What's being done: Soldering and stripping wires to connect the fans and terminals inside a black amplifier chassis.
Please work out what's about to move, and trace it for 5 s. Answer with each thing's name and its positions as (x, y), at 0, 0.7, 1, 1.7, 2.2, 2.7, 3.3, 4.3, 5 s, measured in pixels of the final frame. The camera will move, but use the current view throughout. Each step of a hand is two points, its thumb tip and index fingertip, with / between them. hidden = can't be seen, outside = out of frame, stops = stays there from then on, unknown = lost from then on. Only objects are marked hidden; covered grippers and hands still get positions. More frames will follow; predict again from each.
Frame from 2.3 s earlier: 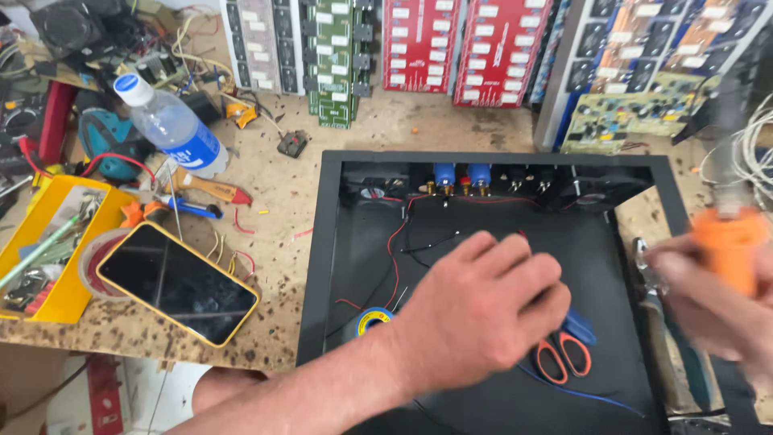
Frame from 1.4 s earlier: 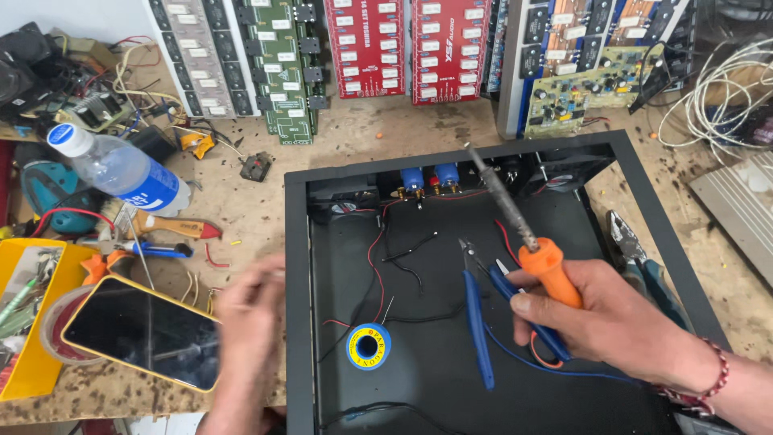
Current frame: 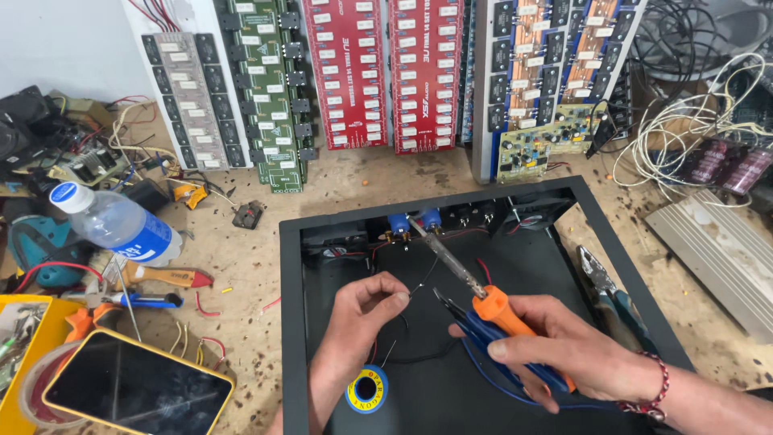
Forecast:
orange-handled soldering iron: (487, 302) (475, 311) (472, 321) (488, 287) (494, 288) (515, 264) (494, 298) (530, 288) (517, 271)
blue-handled flush cutters: (477, 335) (469, 342) (468, 349) (478, 324) (468, 355) (434, 343) (420, 324) (431, 313) (386, 295)
short black wire with bare ends: (424, 280) (427, 289) (429, 300) (421, 297) (447, 310) (411, 306) (402, 285) (402, 274) (361, 251)
left hand: (406, 296)/(404, 301) (416, 312)/(411, 324) (416, 320)/(409, 334) (458, 351)/(461, 343) (464, 333)/(500, 315) (414, 317)/(449, 314) (452, 316)/(438, 298) (463, 291)/(448, 329) (409, 305)/(402, 295)
right hand: (493, 345)/(457, 323) (473, 357)/(455, 345) (473, 366)/(480, 366) (474, 354)/(474, 307) (477, 341)/(486, 287) (503, 315)/(504, 287) (481, 342)/(481, 325) (479, 351)/(495, 342) (499, 321)/(494, 286)

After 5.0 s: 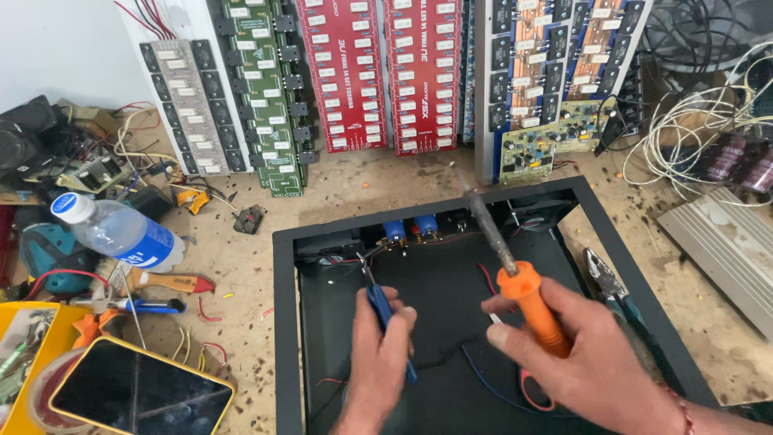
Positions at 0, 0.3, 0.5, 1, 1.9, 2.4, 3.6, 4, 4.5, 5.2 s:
orange-handled soldering iron: (517, 278) (520, 282) (519, 296) (500, 276) (479, 272) (479, 273) (478, 268) stops
blue-handled flush cutters: (380, 304) (357, 294) (367, 294) stops
short black wire with bare ends: (359, 256) (354, 250) (367, 250) (369, 251) stops
left hand: (407, 311)/(401, 300) (378, 307)/(363, 307) (383, 309)/(366, 313) (386, 305)/(367, 304) (388, 303)/(370, 299) (389, 303)/(370, 301) (382, 304)/(369, 304) stops
right hand: (498, 330)/(494, 293) (545, 309)/(533, 274) (544, 323)/(537, 281) (522, 299)/(516, 263) (499, 294)/(492, 252) (501, 294)/(491, 254) (499, 284)/(491, 252) (501, 289)/(496, 254) stops

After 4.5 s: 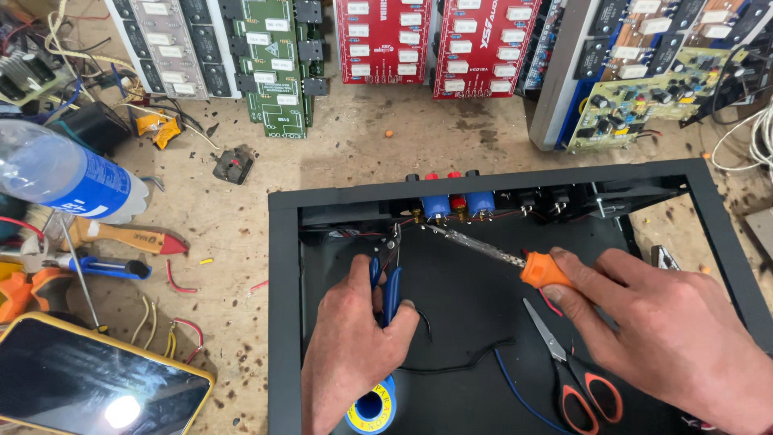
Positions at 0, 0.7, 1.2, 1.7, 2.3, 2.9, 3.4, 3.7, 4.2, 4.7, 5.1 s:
orange-handled soldering iron: (535, 268) (538, 266) (552, 268) (549, 275) (542, 276) (541, 278) (539, 279) stops
blue-handled flush cutters: (385, 282) (386, 282) (388, 280) (390, 276) (386, 279) (379, 281) (391, 275) (397, 266) (412, 255) (412, 271) (385, 292)
short black wire with bare ends: (396, 226) (397, 225) (398, 225) (399, 223) (402, 222) (397, 222) (413, 218) (426, 214) (444, 223) (449, 217) (449, 217)
left hand: (403, 302)/(381, 298) (402, 302)/(382, 298) (402, 301)/(378, 299) (405, 299)/(378, 287) (414, 297)/(377, 297) (402, 297)/(359, 253) (407, 284)/(362, 233) (403, 273)/(355, 225) (407, 261)/(375, 220) (440, 304)/(380, 231) (415, 312)/(390, 308)
right hand: (564, 299)/(559, 254) (566, 298)/(562, 253) (576, 288)/(580, 257) (576, 294)/(579, 265) (568, 303)/(572, 271) (565, 301)/(573, 276) (563, 300)/(574, 281) (559, 301)/(572, 282) (557, 302)/(569, 284) (558, 304)/(570, 283) (558, 303)/(581, 292)

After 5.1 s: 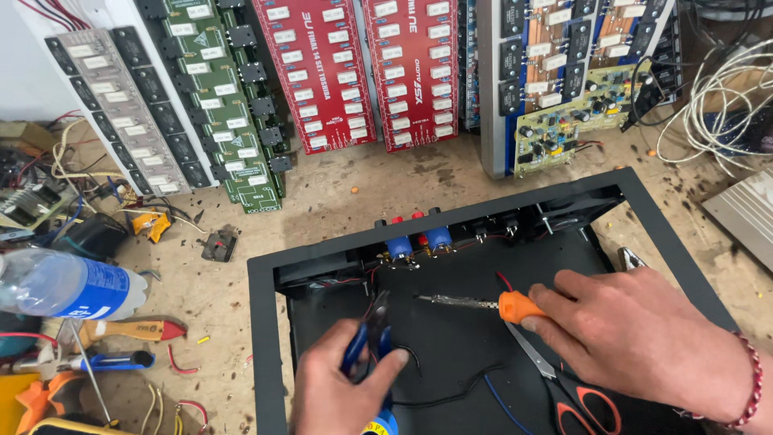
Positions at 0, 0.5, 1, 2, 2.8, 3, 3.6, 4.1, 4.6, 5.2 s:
orange-handled soldering iron: (510, 307) (512, 307) (517, 302) (520, 295) (523, 295) stops
blue-handled flush cutters: (370, 340) (396, 357) (375, 355) (385, 345) (389, 314) (391, 313) (389, 308) (384, 312) (387, 314) (387, 305)
left hand: (401, 354)/(377, 354) (405, 383)/(414, 357) (395, 367)/(386, 357) (397, 368)/(403, 358) (397, 330)/(407, 330) (396, 332)/(408, 325) (390, 309)/(410, 311) (397, 327)/(383, 337) (408, 324)/(407, 319) (406, 315)/(413, 308)
right hand: (527, 323)/(548, 307) (531, 324)/(558, 313) (541, 317)/(553, 296) (547, 314)/(558, 290) (548, 316)/(565, 291) (551, 312)/(566, 294) (549, 315)/(569, 298) (549, 315)/(565, 291) (554, 314)/(572, 297) (549, 313)/(574, 298)

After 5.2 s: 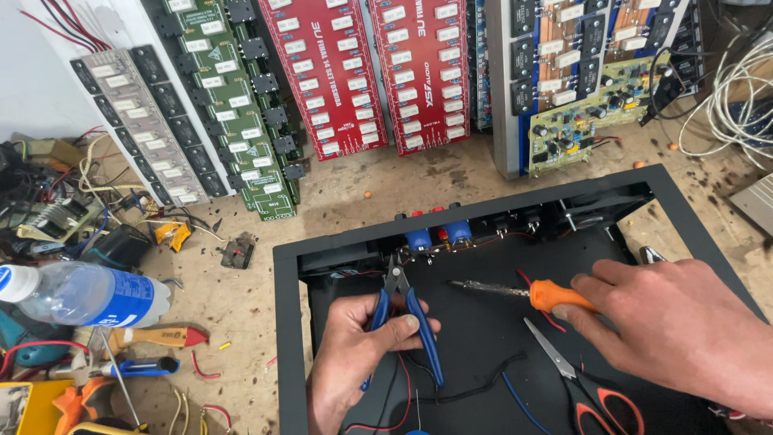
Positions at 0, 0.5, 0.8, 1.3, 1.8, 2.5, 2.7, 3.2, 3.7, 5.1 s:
orange-handled soldering iron: (540, 295) (541, 295) (541, 296) (540, 296) (566, 305) (538, 270) (528, 274) (530, 267) (530, 272) (526, 281)
blue-handled flush cutters: (397, 307) (398, 304) (400, 304) (401, 306) (406, 302) (415, 293) (418, 293) (419, 296) (419, 293) (424, 302)
short black wire with bare ends: (413, 256) (413, 256) (413, 256) (422, 262) (432, 264) (424, 257) stops
left hand: (417, 317)/(424, 310) (416, 315)/(427, 311) (415, 309)/(426, 311) (416, 303)/(420, 321) (423, 302)/(405, 324) (427, 299)/(420, 320) (428, 301)/(420, 320) (424, 324)/(429, 309) (430, 324)/(429, 306) (438, 317)/(435, 307)
right hand: (564, 313)/(589, 297) (566, 313)/(594, 304) (564, 314)/(590, 302) (563, 313)/(599, 307) (596, 323)/(602, 292) (586, 286)/(564, 252) (563, 301)/(555, 253) (569, 288)/(566, 258) (570, 296)/(554, 259) (561, 306)/(552, 271)

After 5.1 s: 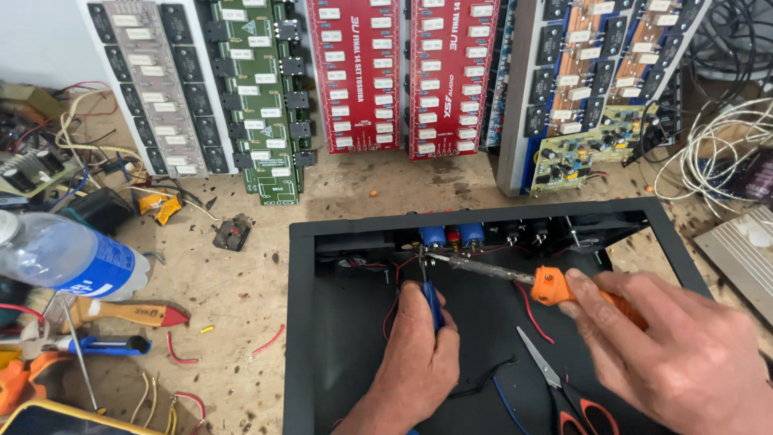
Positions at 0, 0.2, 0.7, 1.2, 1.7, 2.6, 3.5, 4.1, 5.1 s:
orange-handled soldering iron: (545, 284) (543, 302) (533, 319) (525, 312) (524, 311) (522, 313) (529, 321) (508, 220) (458, 228)
left hand: (444, 317)/(442, 307) (441, 317)/(439, 308) (445, 329)/(448, 306) (439, 333)/(444, 306) (439, 332)/(444, 305) (438, 332)/(445, 307) (427, 324)/(435, 314) (426, 311)/(448, 305) (430, 324)/(446, 314)
right hand: (575, 311)/(573, 276) (578, 343)/(574, 280) (567, 367)/(554, 321) (557, 361)/(554, 325) (554, 358)/(551, 324) (551, 361)/(543, 320) (559, 400)/(546, 341) (490, 270)/(513, 241) (462, 239)/(494, 249)

